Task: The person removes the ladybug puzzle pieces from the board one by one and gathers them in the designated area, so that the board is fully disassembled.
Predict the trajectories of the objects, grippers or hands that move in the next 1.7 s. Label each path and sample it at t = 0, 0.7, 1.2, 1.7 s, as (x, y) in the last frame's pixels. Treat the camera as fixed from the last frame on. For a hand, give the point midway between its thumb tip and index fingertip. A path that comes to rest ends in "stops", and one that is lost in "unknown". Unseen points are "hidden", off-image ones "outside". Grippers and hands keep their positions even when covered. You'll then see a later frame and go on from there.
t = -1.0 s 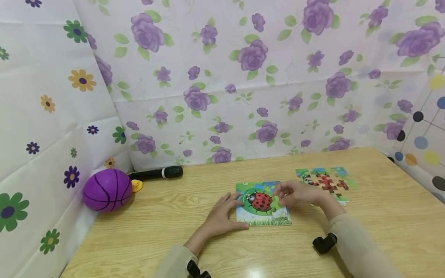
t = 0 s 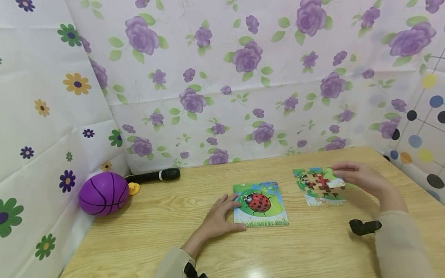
green and white corner puzzle piece: (335, 181) (357, 198) stops
right hand: (328, 169) (346, 183) (349, 188) (352, 187)

